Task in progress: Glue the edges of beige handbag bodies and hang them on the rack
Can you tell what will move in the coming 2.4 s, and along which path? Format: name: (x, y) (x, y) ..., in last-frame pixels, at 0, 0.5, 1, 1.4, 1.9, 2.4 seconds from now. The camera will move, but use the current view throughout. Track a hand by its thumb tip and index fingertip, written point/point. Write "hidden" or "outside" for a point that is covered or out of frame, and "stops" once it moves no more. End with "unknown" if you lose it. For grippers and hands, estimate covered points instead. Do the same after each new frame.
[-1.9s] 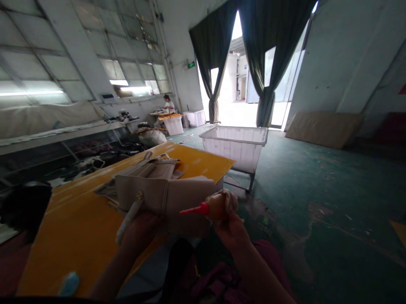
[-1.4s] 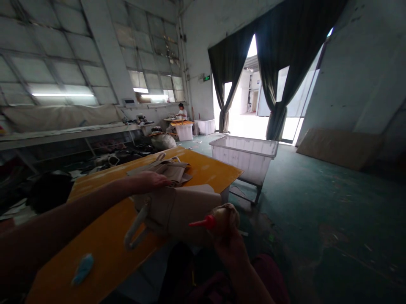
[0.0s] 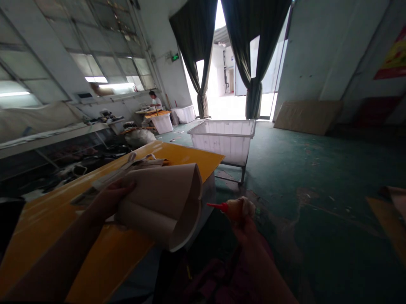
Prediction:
glue bottle with red nozzle: (233, 209) (222, 198) (218, 191) (217, 201) (216, 215) (214, 233)
beige handbag body with clasp: (159, 201) (159, 200) (160, 204) (158, 204) (158, 206) (156, 210)
left hand: (140, 184)/(138, 180) (142, 185)/(141, 184) (138, 189)/(139, 187) (138, 189)/(138, 188) (138, 194)/(137, 193) (136, 200)/(136, 198)
right hand: (241, 208)/(241, 204) (227, 194)/(232, 191) (221, 188)/(226, 186) (221, 197)/(227, 195) (219, 211)/(226, 207) (218, 226)/(224, 218)

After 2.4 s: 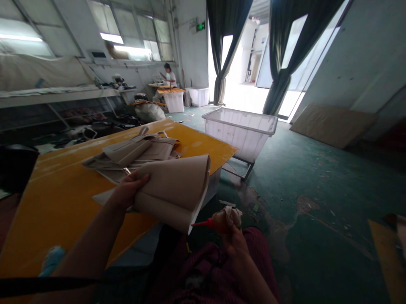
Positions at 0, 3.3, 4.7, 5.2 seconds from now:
glue bottle with red nozzle: (220, 222) (232, 216) (225, 225) (229, 212)
right hand: (226, 217)/(231, 210) (238, 239)/(243, 225) (232, 223)/(238, 219) (234, 211)/(242, 208)

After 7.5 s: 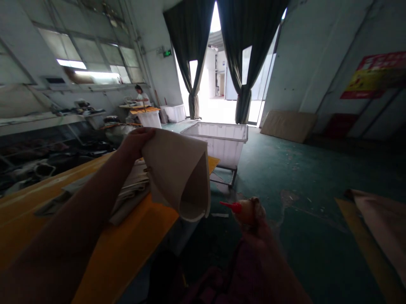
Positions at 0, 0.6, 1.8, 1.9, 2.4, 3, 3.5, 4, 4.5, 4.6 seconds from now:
glue bottle with red nozzle: (244, 210) (235, 210) (229, 207) (229, 210) (233, 206) (230, 206) (230, 207) (230, 209) (234, 209) (233, 208)
beige handbag body with clasp: (176, 171) (170, 200) stops
left hand: (155, 131)/(157, 135) (151, 191)/(149, 192) (153, 192)/(151, 193) stops
right hand: (251, 205)/(253, 203) (240, 207)/(243, 206) (233, 202)/(237, 203) (233, 204)/(237, 205) (238, 201)/(242, 203) (236, 203)/(239, 202) (235, 203)/(239, 203) (235, 206)/(239, 206) (240, 207)/(243, 206) (238, 206)/(242, 204)

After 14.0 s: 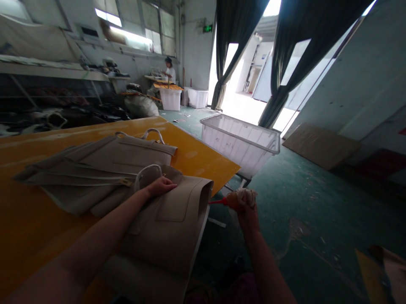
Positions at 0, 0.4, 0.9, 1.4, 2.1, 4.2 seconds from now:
glue bottle with red nozzle: (236, 200) (235, 208) (232, 225) (228, 242) (219, 275) (260, 250)
beige handbag body with pocket: (166, 228) (164, 231) (164, 231) (165, 229) (163, 227) (170, 214)
left hand: (180, 186)/(168, 191) (179, 187)/(168, 192) (179, 187)/(168, 192) (179, 187)/(170, 192) (180, 187)/(172, 192) (153, 214)/(146, 207)
right hand: (240, 200)/(247, 194) (239, 209)/(248, 199) (238, 225)/(246, 212) (235, 246)/(243, 228) (229, 272)/(235, 255) (270, 256)/(275, 249)

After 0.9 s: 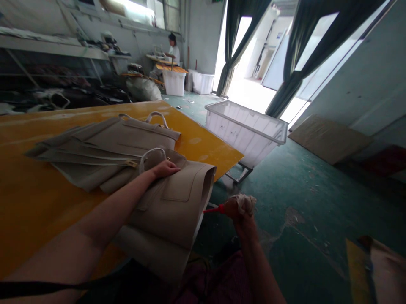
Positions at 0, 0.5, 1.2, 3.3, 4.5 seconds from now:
glue bottle with red nozzle: (232, 208) (228, 222) (218, 248) (257, 231) (232, 207)
beige handbag body with pocket: (168, 209) (169, 208) (167, 206) (174, 194) (172, 205)
left hand: (183, 170)/(172, 175) (182, 171)/(174, 175) (184, 171)/(176, 175) (159, 193)/(151, 186) (163, 203)/(157, 198)
right hand: (238, 208)/(246, 197) (234, 225)/(243, 211) (227, 246)/(233, 234) (266, 236)/(272, 231) (239, 206)/(244, 202)

